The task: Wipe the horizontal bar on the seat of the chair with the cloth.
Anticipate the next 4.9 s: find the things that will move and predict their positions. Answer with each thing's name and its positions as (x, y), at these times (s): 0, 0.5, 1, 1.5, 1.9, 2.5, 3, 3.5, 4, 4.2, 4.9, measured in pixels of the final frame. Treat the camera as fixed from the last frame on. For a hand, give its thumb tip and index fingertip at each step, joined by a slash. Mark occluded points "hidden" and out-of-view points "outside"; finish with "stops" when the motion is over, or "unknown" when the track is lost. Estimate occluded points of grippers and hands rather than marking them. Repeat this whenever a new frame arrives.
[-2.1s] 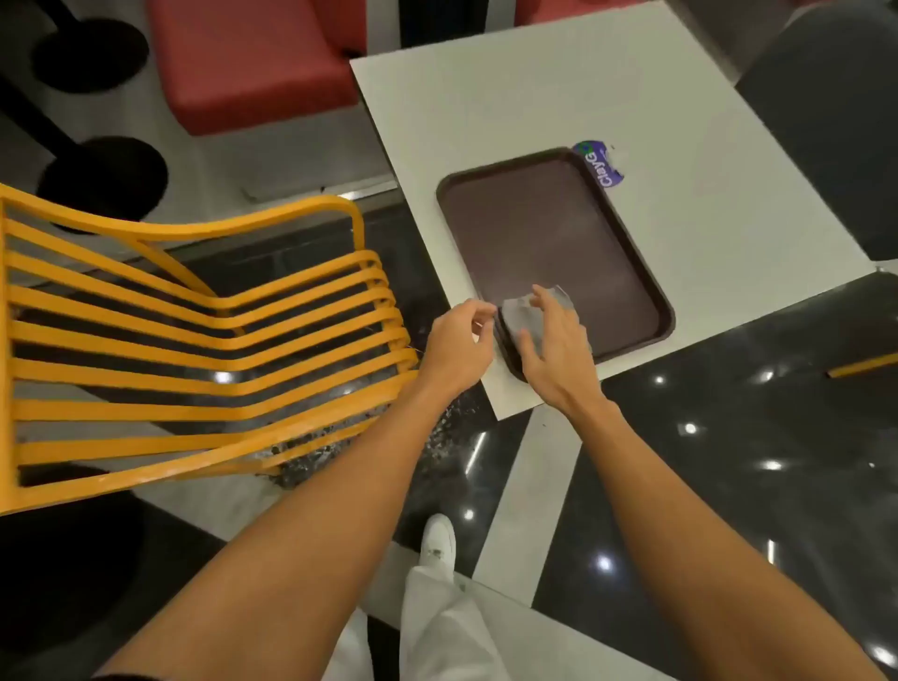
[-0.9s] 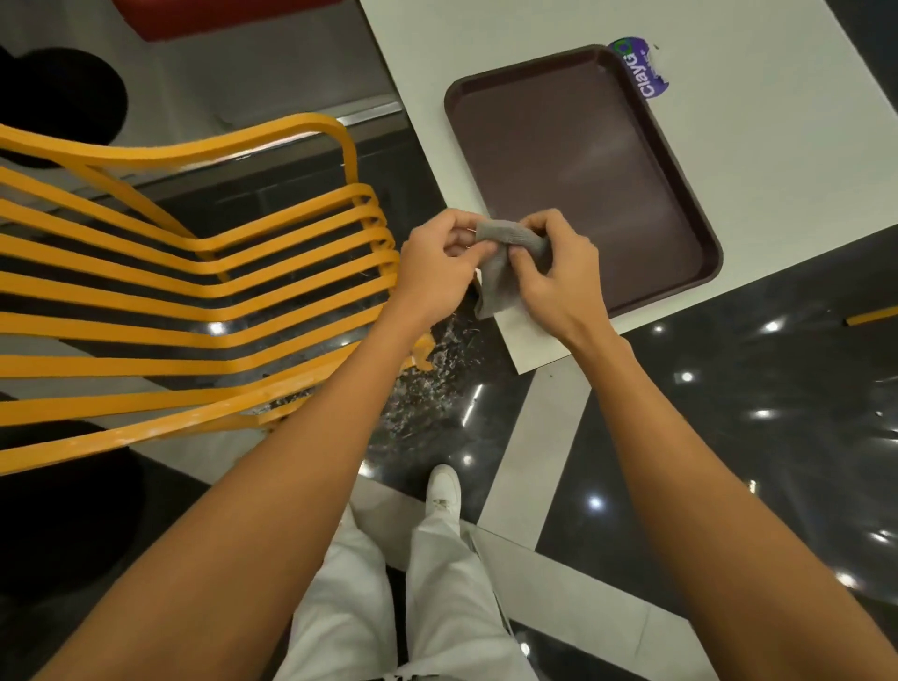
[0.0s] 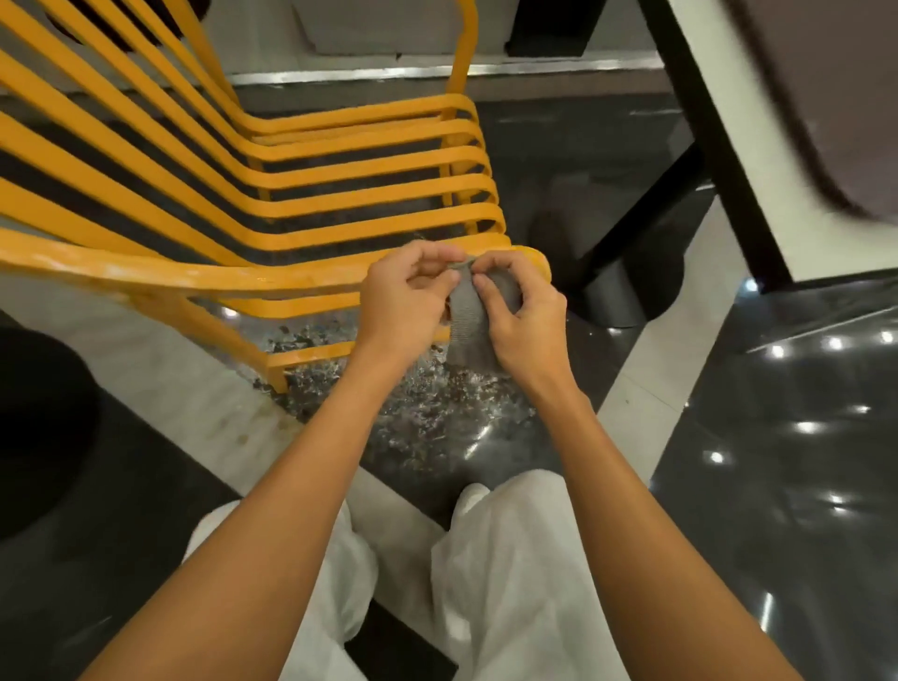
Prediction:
gray cleaning cloth: (473, 317) (490, 422) (524, 414) (531, 297) (533, 297) (522, 297) (511, 300) (519, 298) (503, 301) (506, 297) (520, 304)
left hand: (451, 273)/(458, 259) (461, 368)/(460, 357) (510, 358)/(510, 350) (480, 265)/(468, 232) (479, 265)/(465, 241) (466, 263)/(454, 240) stops
right hand: (483, 277)/(481, 270) (476, 408)/(486, 368) (530, 382)/(530, 371) (542, 253)/(537, 246) (535, 256)/(533, 249) (524, 249)/(522, 248) (504, 255)/(504, 251) (513, 244)/(513, 245) (486, 255)/(485, 249) (495, 246)/(493, 243) (509, 257)/(508, 252)

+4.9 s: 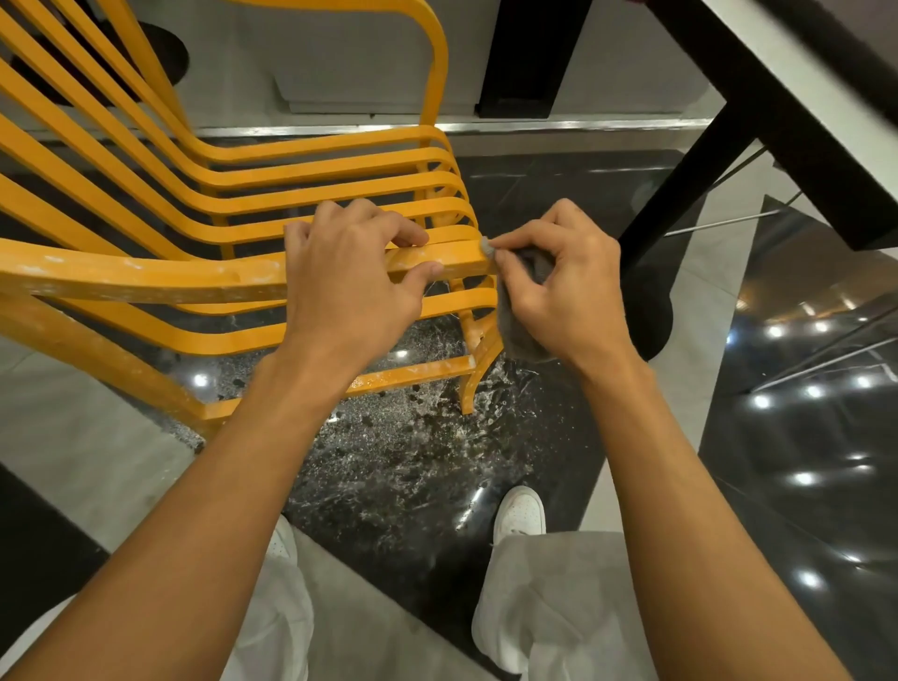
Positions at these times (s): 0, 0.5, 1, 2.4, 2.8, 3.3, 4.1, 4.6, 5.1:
gray cleaning cloth: (515, 307) (540, 311) (534, 310) (460, 305) (458, 306) (469, 314) (460, 315) (454, 306) (440, 306)
left hand: (439, 253)/(421, 226) (472, 257)/(453, 231) (470, 256)/(451, 231) (410, 257)/(393, 230) (407, 258)/(391, 231) (395, 261)/(383, 233) (362, 264)/(351, 238) (349, 267)/(345, 242) (348, 264)/(343, 239)
right hand: (497, 247)/(496, 243) (540, 248)/(535, 245) (538, 249)/(532, 246) (435, 250)/(434, 245) (430, 250)/(429, 245) (432, 254)/(433, 249) (424, 256)/(418, 249) (425, 241)/(421, 236) (406, 243)/(403, 236)

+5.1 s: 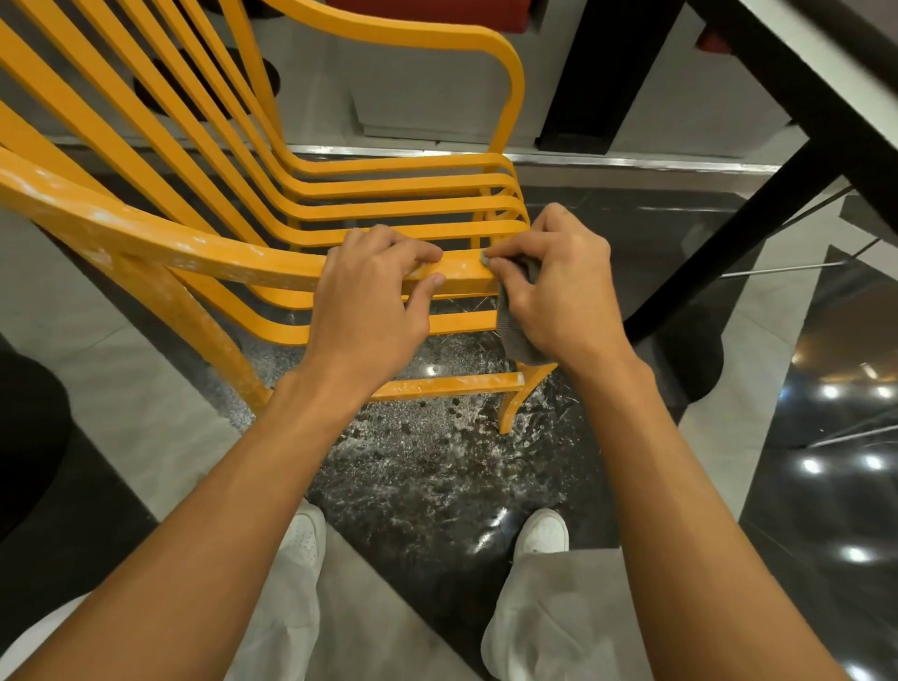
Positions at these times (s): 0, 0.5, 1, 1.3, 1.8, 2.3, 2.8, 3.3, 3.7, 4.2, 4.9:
gray cleaning cloth: (514, 316) (503, 324) (511, 324) (490, 323) (504, 322) (479, 317) (455, 319) (465, 326) (459, 327) stops
left hand: (436, 269)/(432, 247) (431, 271)/(424, 248) (416, 272)/(403, 246) (419, 269)/(399, 244) (408, 269)/(393, 243) (395, 270)/(380, 244) (389, 269)/(374, 244) (388, 267)/(374, 241) (381, 270)/(369, 243) (369, 265)/(355, 239) (369, 263)/(356, 240)
right hand: (490, 254)/(487, 249) (473, 269)/(470, 263) (478, 265)/(476, 259) (459, 267)/(456, 263) (468, 260)/(466, 254) (451, 253)/(448, 248) (423, 264)/(421, 259) (426, 270)/(426, 266) (422, 268)/(422, 264) (422, 255)/(422, 254) (416, 260)/(417, 256)

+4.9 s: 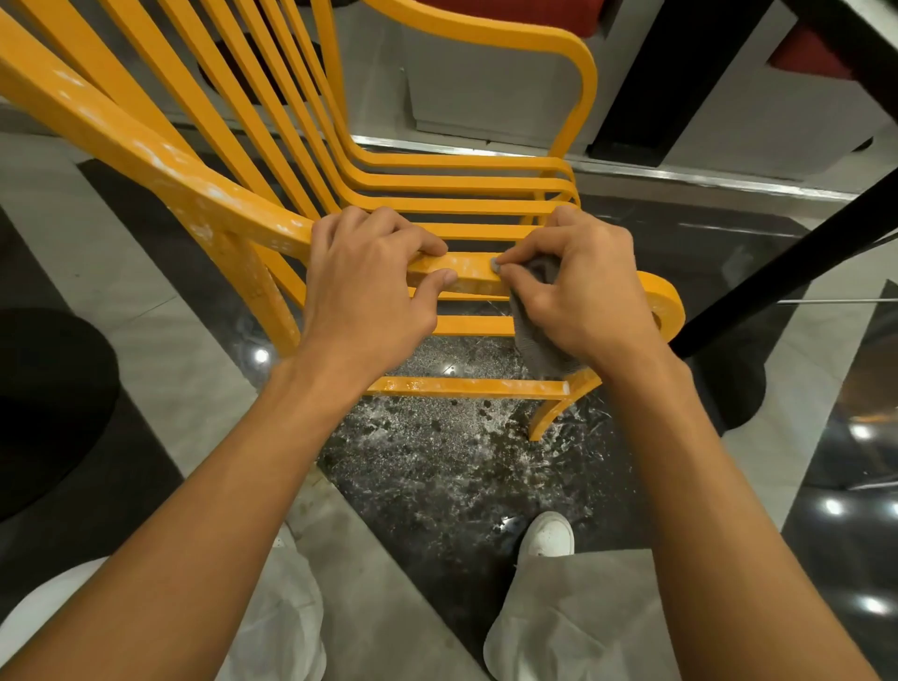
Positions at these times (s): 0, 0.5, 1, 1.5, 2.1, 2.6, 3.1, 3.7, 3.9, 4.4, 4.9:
gray cleaning cloth: (533, 326) (505, 321) (502, 329) (508, 321) (480, 321) (488, 323) (469, 311) (463, 322) (449, 309) (439, 316) (449, 315)
left hand: (455, 259)/(442, 235) (452, 261)/(441, 233) (435, 256)/(415, 228) (433, 256)/(415, 227) (421, 257)/(409, 225) (408, 254)/(396, 224) (403, 254)/(388, 223) (389, 253)/(377, 222) (390, 250)/(377, 220) (381, 251)/(369, 221) (362, 244)/(349, 215)
right hand: (500, 260)/(500, 256) (475, 257)/(475, 255) (462, 266)/(460, 261) (475, 256)/(474, 254) (442, 264)/(442, 257) (445, 265)/(442, 257) (434, 248)/(434, 243) (415, 266)/(414, 259) (414, 250)/(416, 245) (397, 260)/(398, 252) (402, 255)/(402, 249)

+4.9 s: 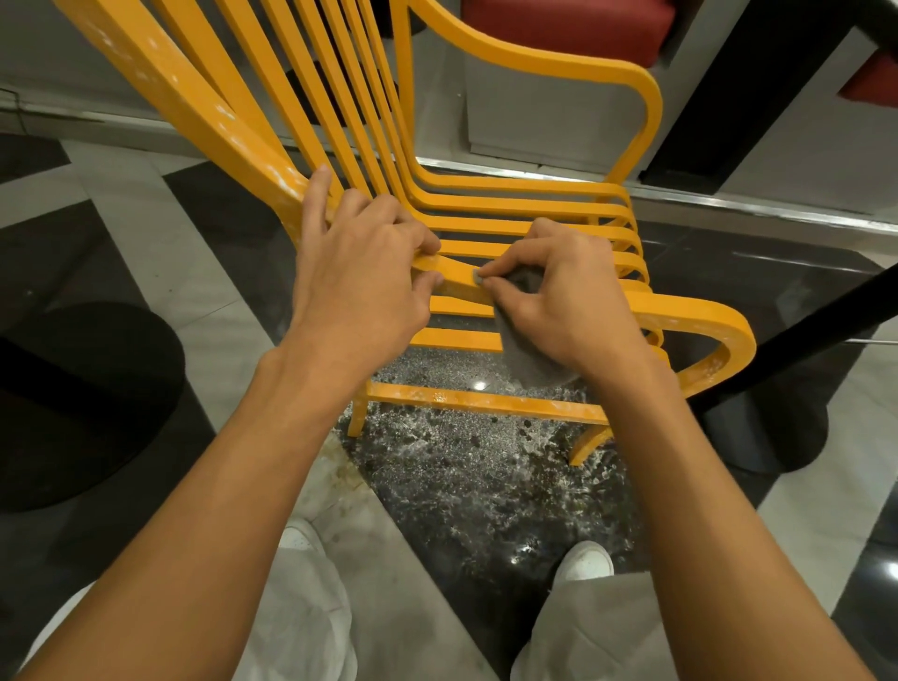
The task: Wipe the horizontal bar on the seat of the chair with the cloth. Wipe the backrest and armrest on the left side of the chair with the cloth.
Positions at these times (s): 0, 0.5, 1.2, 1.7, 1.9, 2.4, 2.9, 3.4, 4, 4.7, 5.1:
gray cleaning cloth: (522, 333) (517, 331) (442, 314) (453, 321) (439, 315) (417, 313) (446, 315) (426, 315) (402, 313) (371, 297) (374, 302)
left hand: (446, 262)/(434, 235) (415, 239)/(416, 219) (363, 251)/(285, 204) (357, 241)/(288, 208) (359, 239)/(291, 205) (354, 240)/(287, 206) (355, 238)/(294, 214) (356, 241)/(297, 226) (340, 241)/(297, 226) (319, 235)/(297, 226) (315, 232)/(295, 222)
right hand: (481, 274)/(481, 268) (483, 266)/(483, 260) (420, 251)/(416, 243) (427, 258)/(424, 252) (419, 248)/(416, 243) (396, 244)/(393, 238) (422, 247)/(417, 243) (405, 243)/(403, 238) (381, 244)/(380, 239) (358, 225)/(356, 222) (363, 233)/(361, 227)

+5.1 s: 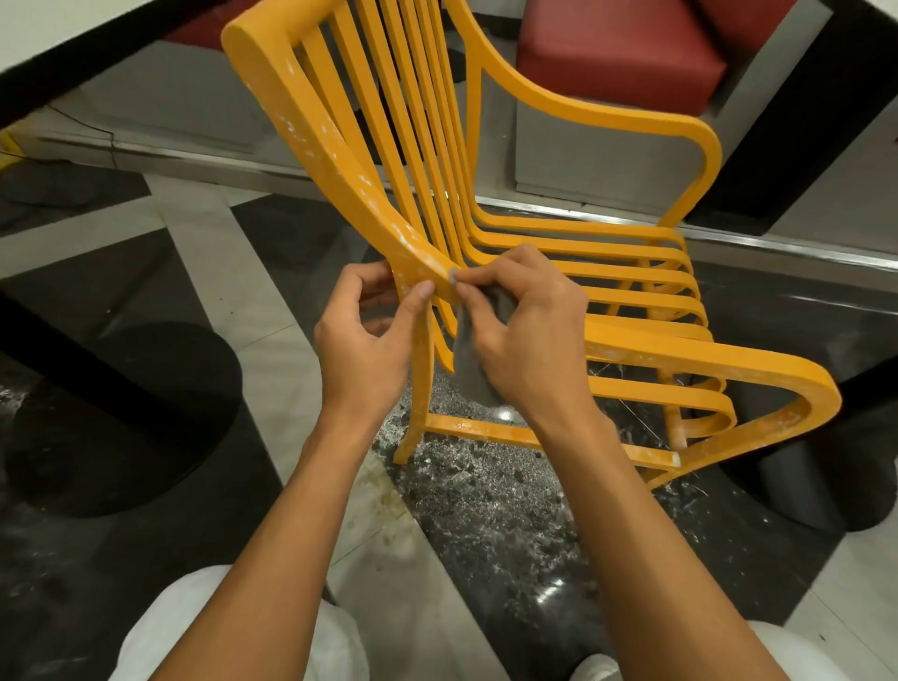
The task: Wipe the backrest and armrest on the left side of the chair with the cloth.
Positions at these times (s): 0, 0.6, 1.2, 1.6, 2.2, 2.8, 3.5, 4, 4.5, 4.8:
gray cleaning cloth: (471, 347) (471, 334) (475, 341) (473, 337) (447, 322) (465, 335) (451, 329) (442, 312) (423, 311) (416, 304)
left hand: (422, 281)/(402, 270) (413, 271)/(391, 257) (406, 271)/(390, 258) (406, 271)/(391, 258) (400, 269)/(388, 256) (393, 268)/(384, 254) (386, 266)/(384, 253) stops
right hand: (466, 283)/(464, 278) (462, 264)/(456, 263) (463, 279)/(459, 273) (461, 270)/(457, 265) (437, 255)/(434, 248) (453, 266)/(451, 257) (436, 263)/(435, 252) (428, 235)/(426, 228) (414, 236)/(413, 226) (408, 225)/(406, 213)

